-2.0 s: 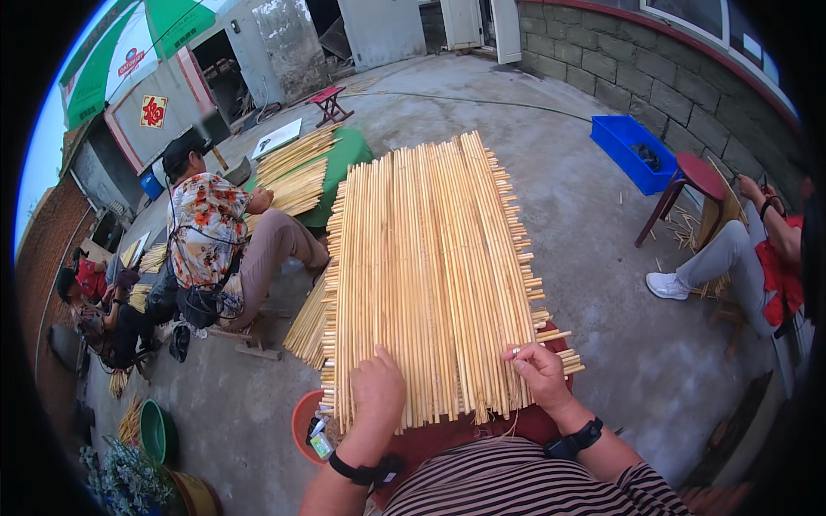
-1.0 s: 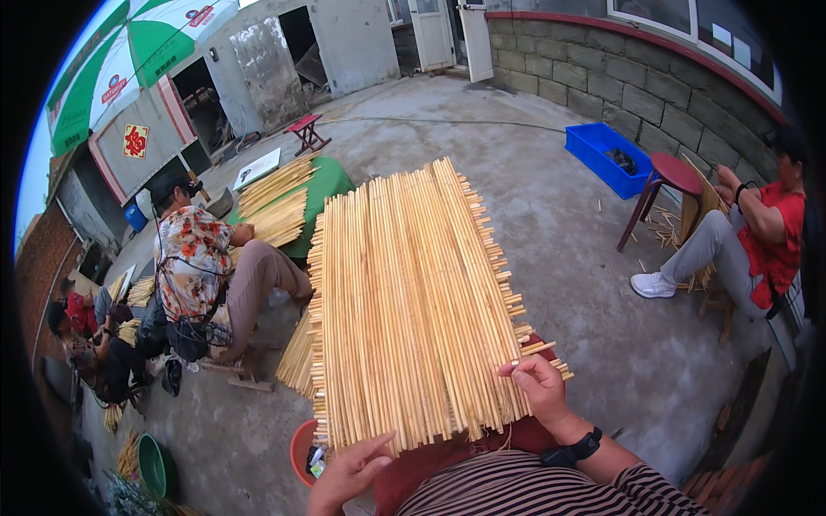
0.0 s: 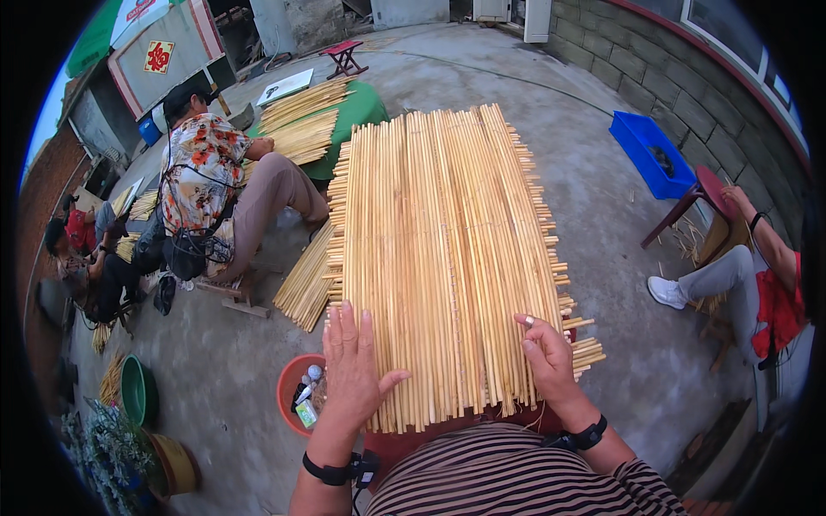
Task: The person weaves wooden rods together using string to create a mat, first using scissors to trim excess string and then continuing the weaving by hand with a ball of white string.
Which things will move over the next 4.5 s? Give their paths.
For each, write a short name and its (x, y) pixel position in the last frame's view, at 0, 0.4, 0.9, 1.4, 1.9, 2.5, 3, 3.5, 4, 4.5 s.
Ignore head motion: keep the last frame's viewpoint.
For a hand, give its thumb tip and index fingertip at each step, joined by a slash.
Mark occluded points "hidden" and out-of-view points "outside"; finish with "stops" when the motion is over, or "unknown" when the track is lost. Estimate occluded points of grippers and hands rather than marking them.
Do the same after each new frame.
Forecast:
ball of bluish-white string: (315, 373) (315, 373) (315, 373) (315, 373) (315, 373) (301, 399) (288, 423) (255, 349) (480, 339) (507, 346)
left hand: (417, 372)/(375, 314) (344, 382)/(361, 318) (283, 424)/(277, 420) (304, 378)/(300, 370) (307, 375)/(311, 374) (314, 385)/(292, 368) (264, 406)/(281, 411) (227, 346)/(255, 309) (406, 328)/(471, 328) (498, 375)/(472, 317)
right hand: (526, 342)/(527, 343) (524, 344)/(524, 345) (528, 338)/(528, 340) (526, 339)/(526, 341) (516, 350)/(518, 350) (519, 348)/(520, 346) (524, 345)/(525, 344) (586, 319)/(584, 323) (513, 345)/(510, 340) (515, 339)/(510, 331)

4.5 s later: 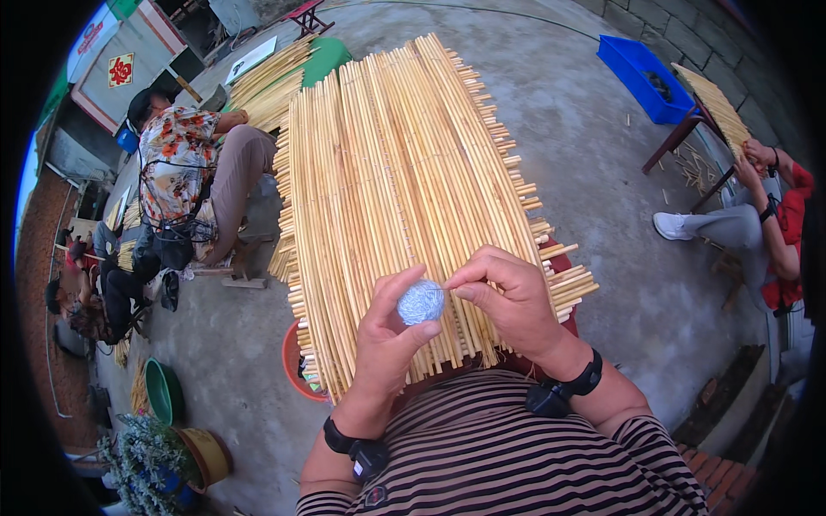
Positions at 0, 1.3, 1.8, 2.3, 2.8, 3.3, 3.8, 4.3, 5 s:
ball of bluish-white string: (421, 303) (440, 312) (431, 306) (432, 311) (437, 312) (358, 349) (259, 385) (276, 374) (286, 368)
length of white string: hidden hidden hidden hidden (462, 291) (441, 315) (356, 364) (361, 339) (378, 355)
thin metal needle: (447, 288) (465, 293) (460, 295) (455, 297) (488, 275) (525, 251) hidden hidden hidden
left hand: (445, 329)/(416, 265) (446, 323)/(434, 291) (448, 324)/(430, 283) (450, 329)/(434, 290) (452, 330)/(436, 290) (332, 345)/(357, 317) (240, 387)/(250, 362) (271, 378)/(272, 360) (272, 374)/(280, 368)
right hand: (460, 288)/(454, 279) (470, 292)/(475, 293) (456, 302)/(457, 296) (461, 300)/(466, 297) (478, 282)/(481, 283) (536, 259)/(527, 265) (489, 247)/(484, 255) (489, 252)/(488, 256) (436, 338)/(444, 341)

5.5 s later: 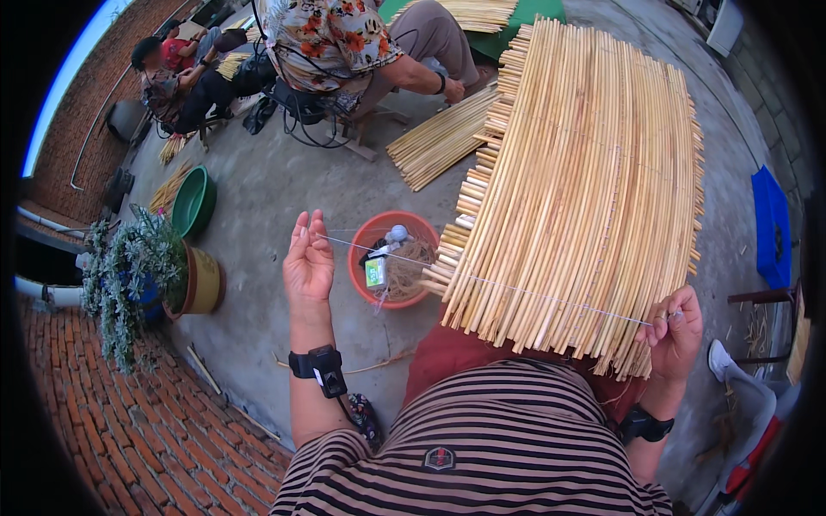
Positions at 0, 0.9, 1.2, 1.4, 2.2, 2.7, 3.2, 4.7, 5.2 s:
length of white string: (484, 280) (553, 316) (596, 375) (647, 282) (601, 216) (594, 302) (680, 340) (690, 386) (685, 355)
left hand: (302, 231)/(301, 215) (517, 247)/(560, 229) (662, 299)/(689, 293) (541, 237)/(552, 227) outside (658, 101)/(632, 73) (676, 318)/(677, 313) (618, 393)/(642, 377) (637, 405)/(666, 357)
right hand: (692, 306)/(684, 304) (746, 324)/(743, 317) (680, 358)/(668, 358) (755, 328)/(750, 335) (724, 349)/(723, 346) (714, 364)/(713, 360) (703, 338)/(686, 340) (721, 423)/(717, 422) (679, 416)/(671, 415)

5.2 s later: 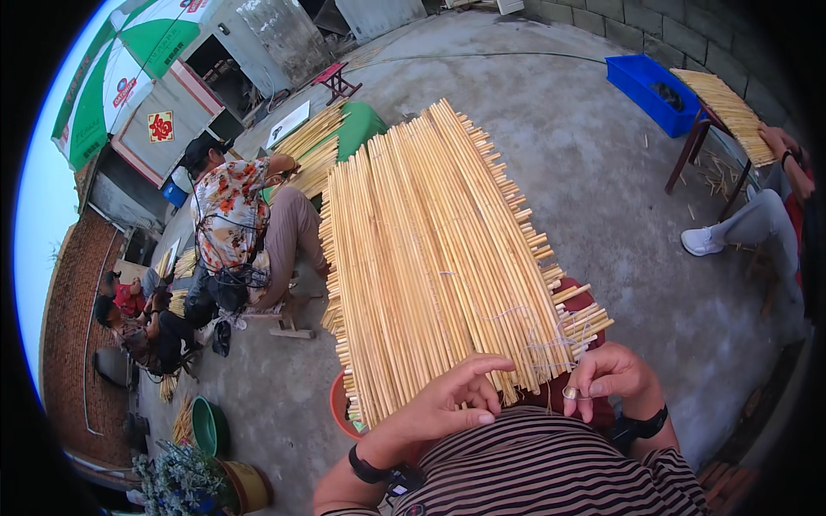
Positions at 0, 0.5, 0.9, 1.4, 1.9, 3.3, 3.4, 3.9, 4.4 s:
length of white string: (549, 346) (564, 375) (543, 353) (482, 396) (430, 405) (452, 339) (471, 336) (397, 326) (444, 270)
left hand: (504, 421)/(521, 365) (504, 429)/(508, 427) (528, 428)/(546, 391) (369, 380)/(380, 390) (277, 382)/(287, 378) (354, 323)/(351, 310) (373, 329)/(370, 309) (503, 330)/(473, 276) (411, 285)/(412, 292)
right hand: (587, 392)/(580, 396) (597, 395)/(588, 400) (567, 404)/(560, 410) (571, 392)/(566, 397) (590, 362)/(583, 366) (617, 312)/(609, 315) (608, 311)/(602, 314) (509, 322)/(506, 325) (480, 233)/(476, 233)

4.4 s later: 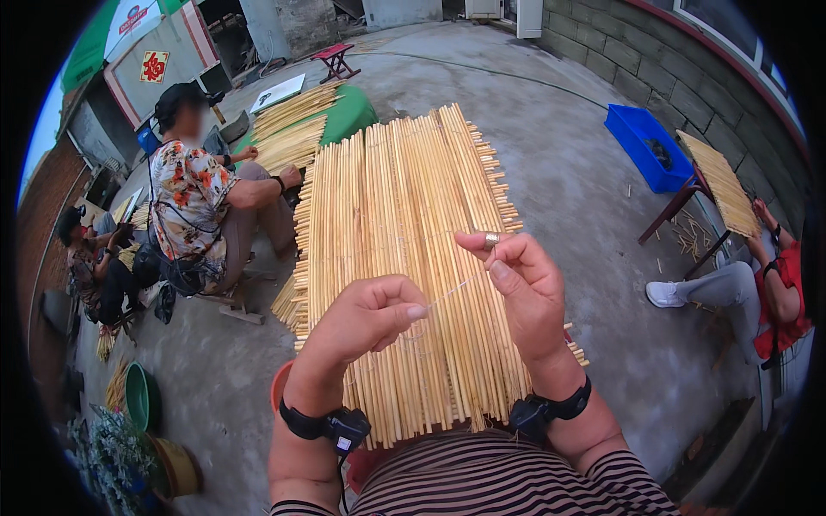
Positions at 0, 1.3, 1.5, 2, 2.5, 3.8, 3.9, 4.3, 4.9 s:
length of white string: (454, 290) (369, 343) (353, 346) (295, 360) (266, 382) (288, 382) (290, 380) (322, 371) (342, 357)
left hand: (411, 299)/(411, 306) (444, 348)/(462, 347) (430, 347)/(446, 350) (377, 403)/(395, 402) outside outside outside outside outside
right hand: (504, 259)/(500, 259) (479, 394)/(481, 395) (475, 396)/(477, 399) (485, 375)/(480, 373) (484, 410)/(482, 413) (457, 439)/(453, 443) (457, 470)/(455, 475) (471, 371)/(466, 373) (482, 492)/(487, 498)

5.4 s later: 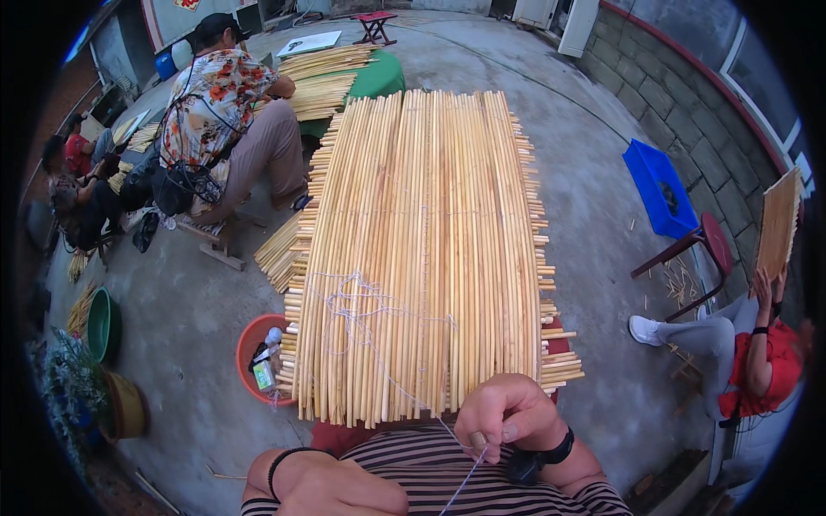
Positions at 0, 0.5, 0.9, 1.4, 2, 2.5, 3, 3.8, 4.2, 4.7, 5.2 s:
length of white string: (361, 307) (358, 309) (364, 310) (368, 308) (388, 291) (366, 297) (376, 303) (377, 303) (399, 313) (401, 309) (377, 303)
thin metal needle: hidden hidden hidden hidden hidden (530, 316) (479, 352) (503, 338) (490, 341) (477, 345) (458, 368)
left hand: outside outside outside outside outside (434, 324)/(431, 324) (469, 350)/(474, 352) (467, 359)/(464, 358) outside outside (449, 350)/(447, 351)
right hand: (509, 436)/(497, 444) (505, 436)/(496, 445) (503, 432)/(493, 441) (499, 424)/(491, 432) (506, 404)/(496, 411) (526, 322)/(529, 321) (481, 354)/(479, 328) (510, 329)/(511, 338) (495, 333)/(492, 329) (489, 346)/(497, 349) (461, 368)/(463, 365)

